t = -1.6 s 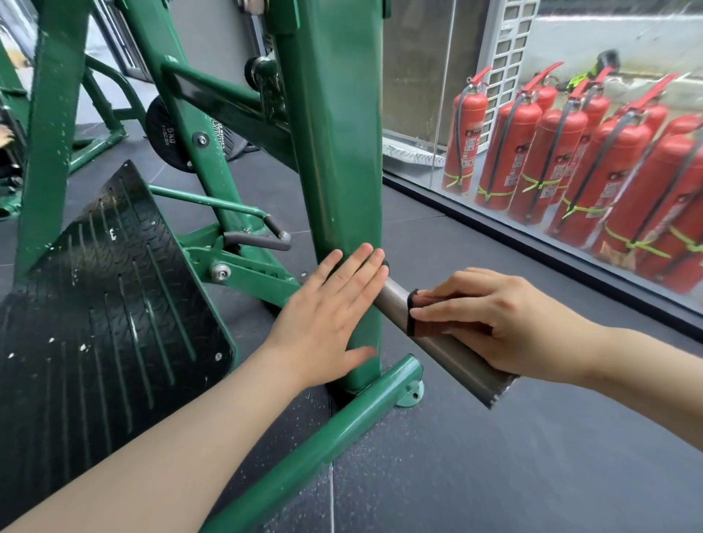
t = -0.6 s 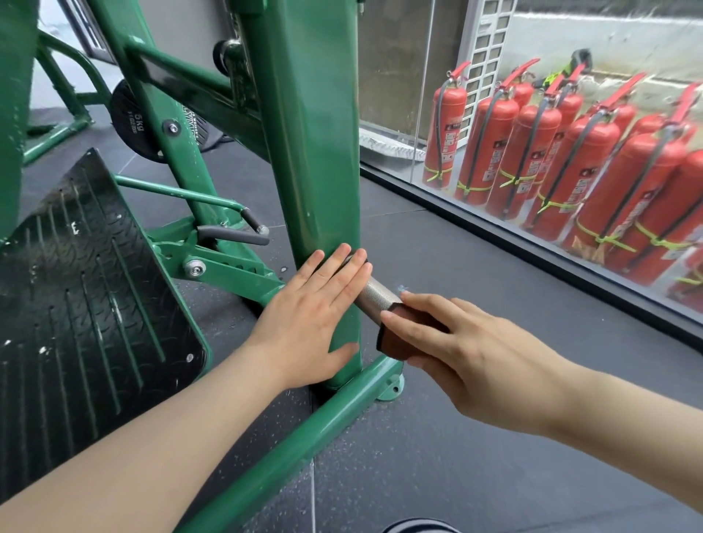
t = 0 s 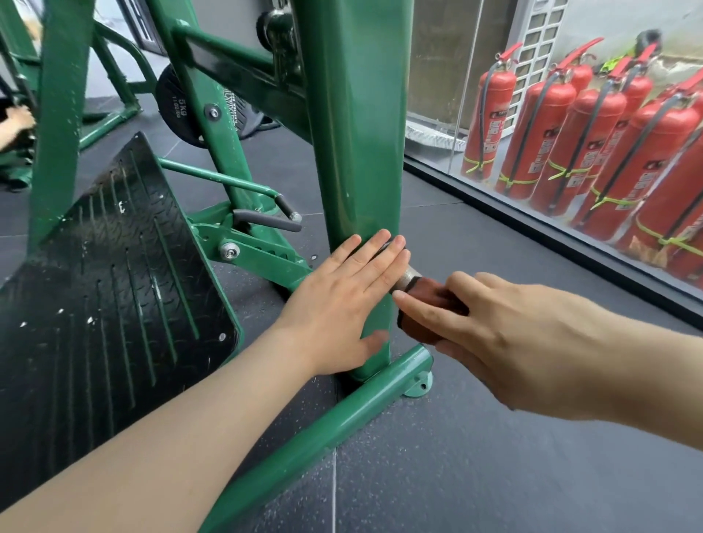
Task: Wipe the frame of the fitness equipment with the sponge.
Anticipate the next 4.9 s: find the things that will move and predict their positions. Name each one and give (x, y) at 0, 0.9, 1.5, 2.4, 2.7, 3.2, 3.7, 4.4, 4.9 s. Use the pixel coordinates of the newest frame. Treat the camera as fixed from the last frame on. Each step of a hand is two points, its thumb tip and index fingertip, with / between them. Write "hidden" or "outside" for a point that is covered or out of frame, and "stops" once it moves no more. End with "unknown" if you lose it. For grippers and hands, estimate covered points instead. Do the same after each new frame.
reddish-brown sponge: (426, 309) (316, 387) (309, 426) (354, 398) (315, 429) (347, 393) (320, 409) (217, 493) (214, 506)
left hand: (390, 326)/(399, 245) (282, 484)/(267, 418) outside/(250, 475) outside/(260, 474) outside/(261, 473) outside/(239, 477) outside/(171, 529) outside outside
right hand: (437, 338)/(399, 289) (321, 412)/(318, 365) (309, 451)/(310, 414) (359, 407)/(362, 387) (324, 441)/(317, 411) (349, 406)/(349, 390) (320, 425)/(325, 398) (229, 513)/(221, 468) (235, 525)/(218, 478)

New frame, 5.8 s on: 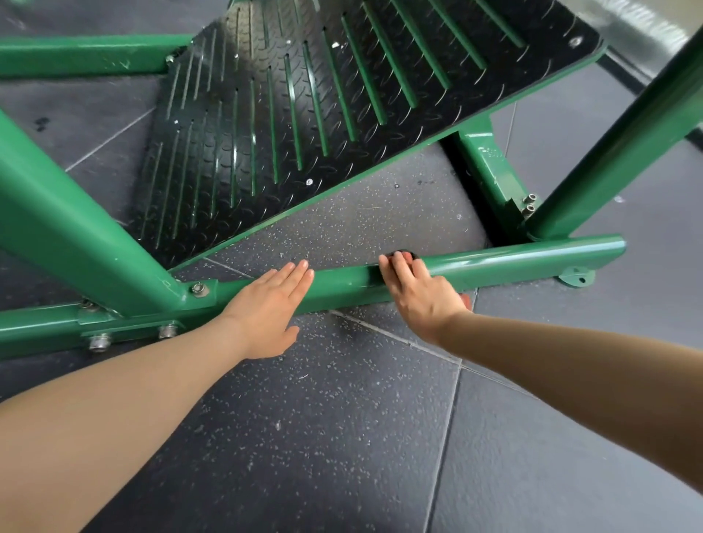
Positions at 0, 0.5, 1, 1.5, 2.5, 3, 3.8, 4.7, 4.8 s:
reddish-brown sponge: (403, 262) (378, 269) (375, 276) (376, 257) (333, 271) (326, 270) (276, 286) (285, 280) (272, 286)
left hand: (302, 321)/(310, 265) (302, 321)/(310, 265) (302, 320)/(310, 265) (303, 322)/(310, 265) (267, 323)/(266, 270) (262, 325)/(258, 272) (249, 331)/(238, 276) (237, 332)/(226, 278) (234, 333)/(222, 278)
right hand: (408, 294)/(389, 248) (410, 291)/(385, 247) (411, 292)/(373, 254) (407, 280)/(381, 235) (341, 293)/(342, 249) (348, 299)/(337, 254) (292, 299)/(284, 267) (303, 308)/(297, 265) (295, 311)/(284, 268)

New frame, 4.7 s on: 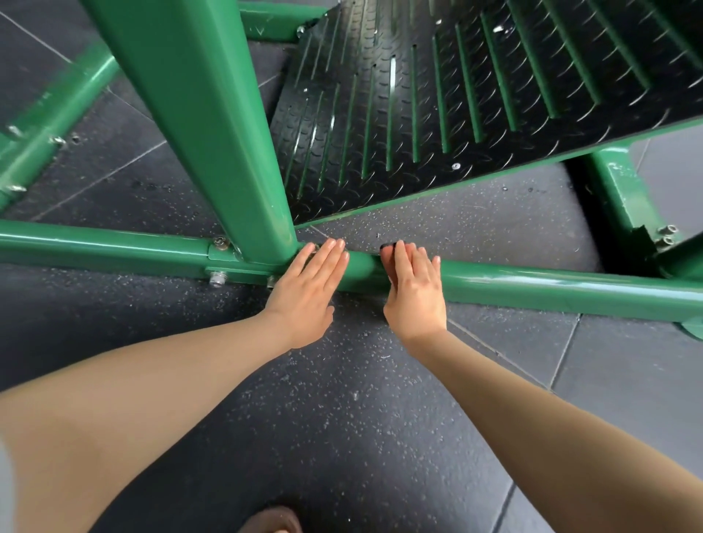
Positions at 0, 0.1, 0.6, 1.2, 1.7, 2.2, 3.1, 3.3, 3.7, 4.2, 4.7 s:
reddish-brown sponge: (389, 260) (376, 263) (300, 264) outside (228, 27) (224, 72) (263, 202) (260, 199) (255, 204) (244, 195) (239, 129)
left hand: (337, 299)/(341, 245) (335, 299)/(339, 245) (251, 303)/(249, 240) (193, 112)/outside (186, 121)/outside (188, 132)/outside (212, 208)/(164, 105) (218, 229)/(174, 139) (217, 256)/(188, 178) (219, 255)/(191, 178) (194, 175)/(127, 75)
right hand: (400, 291)/(403, 248) (393, 293)/(391, 248) (330, 280)/(307, 242) (234, 9)/outside (255, 56)/outside (259, 92)/(202, 28) (297, 207)/(251, 178) (288, 198)/(250, 175) (289, 206)/(241, 180) (273, 196)/(233, 170) (259, 122)/(217, 93)

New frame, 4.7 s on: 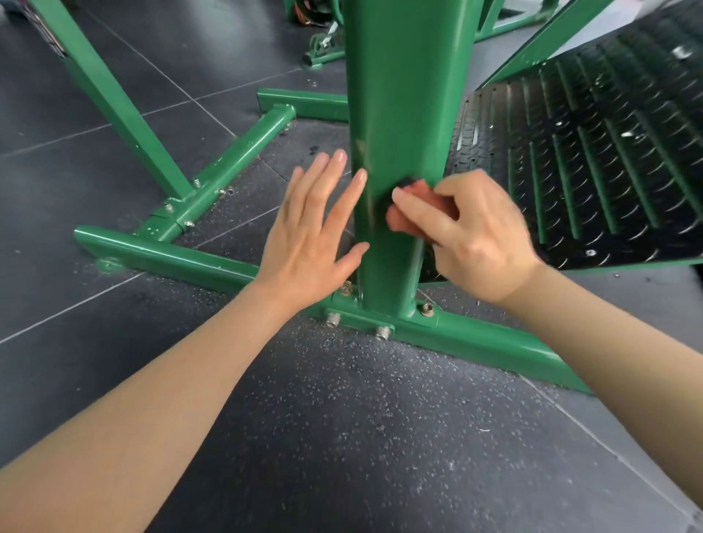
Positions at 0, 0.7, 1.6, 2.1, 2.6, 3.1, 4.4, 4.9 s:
reddish-brown sponge: (417, 210) (425, 183) (460, 0) outside outside hidden hidden hidden
left hand: (362, 237)/(349, 168) (373, 201)/(371, 118) (412, 108)/outside (417, 107)/outside (420, 20)/outside unknown
right hand: (432, 206)/(409, 185) (450, 185)/(417, 155) (491, 25)/outside outside outside unknown

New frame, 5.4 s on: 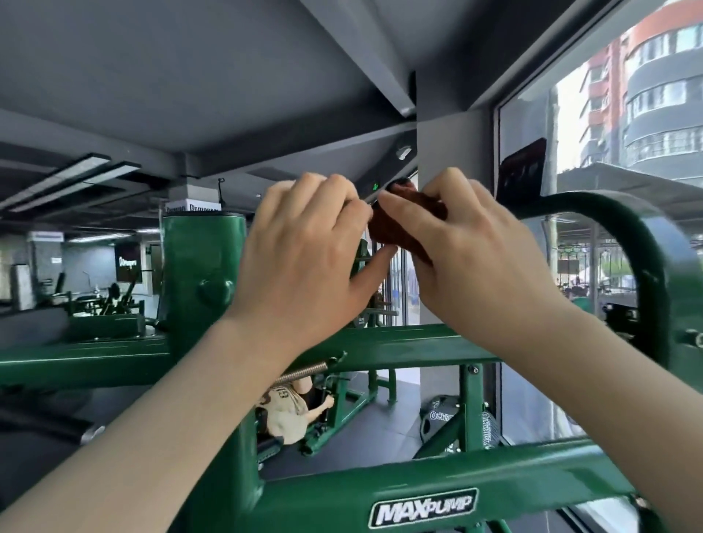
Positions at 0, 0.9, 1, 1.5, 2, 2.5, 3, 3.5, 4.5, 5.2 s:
reddish-brown sponge: (402, 220) (230, 256) (213, 261) (167, 269) (164, 291) (133, 336) (177, 371) (180, 382) (179, 389) (161, 441)
left hand: (381, 235)/(349, 218) (189, 285)/(175, 255) (172, 290)/(162, 260) (105, 318)/(114, 289) (140, 341)/(150, 313) (130, 377)/(144, 346) (160, 403)/(177, 359) (169, 399)/(180, 359) (168, 400)/(179, 357) (175, 418)/(177, 355)
right hand: (425, 242)/(397, 191) (250, 276)/(214, 232) (231, 277)/(198, 234) (188, 291)/(147, 243) (169, 310)/(158, 268) (127, 350)/(141, 316) (170, 383)/(183, 357) (175, 404)/(183, 376) (179, 407)/(185, 382) (163, 448)/(166, 430)

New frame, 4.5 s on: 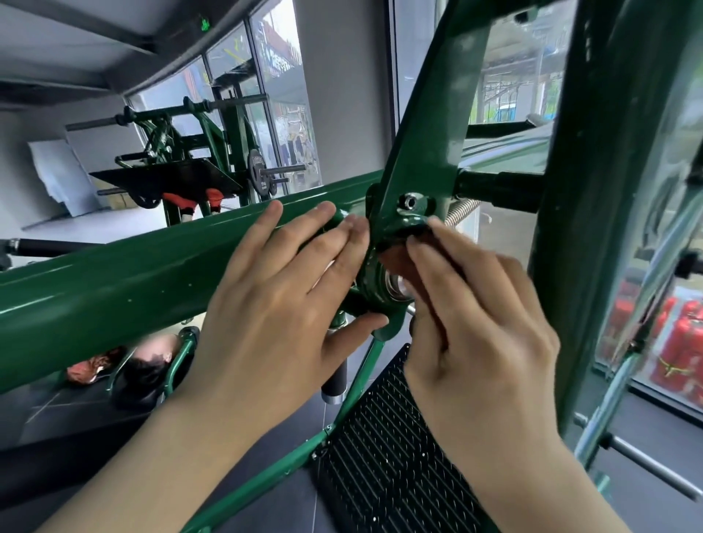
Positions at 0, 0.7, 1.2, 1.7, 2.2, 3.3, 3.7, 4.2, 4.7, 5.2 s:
reddish-brown sponge: (411, 264) (411, 358) (424, 298) (423, 285) (416, 212) (205, 288) (208, 281) (237, 280) (180, 303) (224, 255)
left hand: (374, 296)/(344, 219) (363, 326)/(338, 216) (368, 332)/(340, 219) (369, 330)/(342, 219) (371, 330)/(339, 220) (179, 379)/(159, 352) (175, 384)/(157, 406) (168, 379)/(157, 418) (169, 384)/(167, 392) (171, 388)/(166, 376)
right hand: (441, 290)/(427, 246) (411, 366)/(420, 337) (434, 310)/(439, 286) (435, 290)/(438, 262) (434, 219)/(431, 183) (232, 298)/(213, 273) (235, 291)/(217, 268) (230, 283)/(234, 250) (197, 313)/(162, 287) (225, 263)/(207, 227)

